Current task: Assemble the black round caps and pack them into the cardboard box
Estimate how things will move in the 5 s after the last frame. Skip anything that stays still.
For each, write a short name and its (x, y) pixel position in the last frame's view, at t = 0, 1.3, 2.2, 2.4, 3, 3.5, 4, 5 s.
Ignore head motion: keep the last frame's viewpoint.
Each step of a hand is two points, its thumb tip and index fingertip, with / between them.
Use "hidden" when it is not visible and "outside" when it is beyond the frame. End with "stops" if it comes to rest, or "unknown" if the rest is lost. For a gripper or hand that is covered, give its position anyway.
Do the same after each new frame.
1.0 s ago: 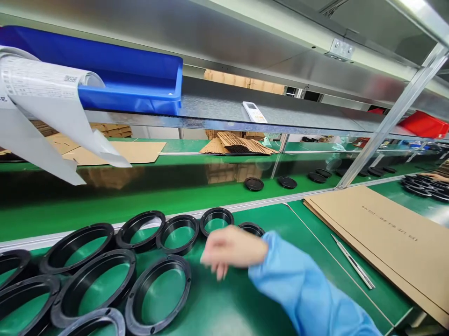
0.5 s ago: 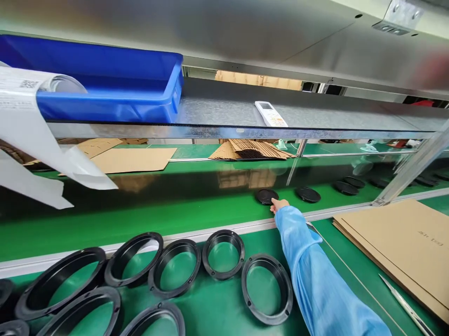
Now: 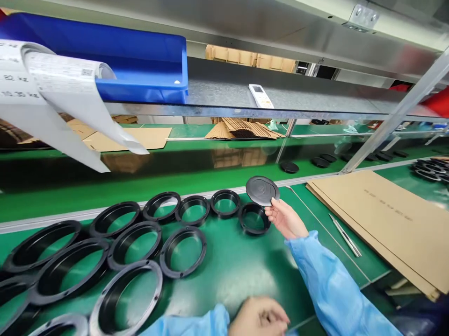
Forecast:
black round louvered cap: (262, 190) (250, 294) (248, 289) (248, 288) (249, 294) (246, 288) (239, 289) (248, 222)
left hand: (287, 322)/(283, 323) (228, 254)/(255, 264) (231, 251)/(257, 260) (231, 252)/(257, 264) (232, 256)/(255, 263) (230, 254)/(255, 261) (229, 254)/(247, 258) (234, 262)/(242, 264)
right hand: (270, 199)/(270, 203) (262, 277)/(249, 278) (272, 274)/(254, 271) (272, 275)/(253, 271) (274, 277)/(256, 277) (268, 289)/(251, 273) outside/(234, 261) (241, 223)/(246, 202)

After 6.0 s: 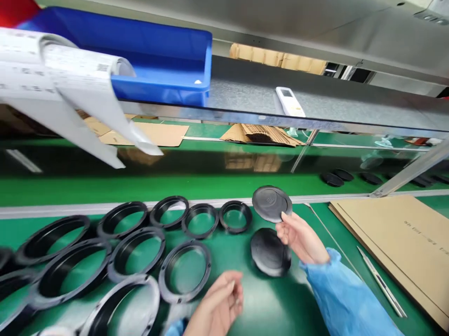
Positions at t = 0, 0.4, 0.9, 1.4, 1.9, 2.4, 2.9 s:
black round louvered cap: (272, 203) outside outside outside outside outside (221, 222)
left hand: (230, 283)/(237, 273) (192, 291)/(220, 257) (212, 305)/(238, 289) (222, 303)/(245, 276) (218, 285)/(243, 282) (224, 283)/(247, 280) (220, 287)/(244, 289)
right hand: (279, 213)/(279, 219) outside outside (267, 321)/(246, 304) (273, 316)/(252, 291) outside/(237, 292) (222, 238)/(225, 200)

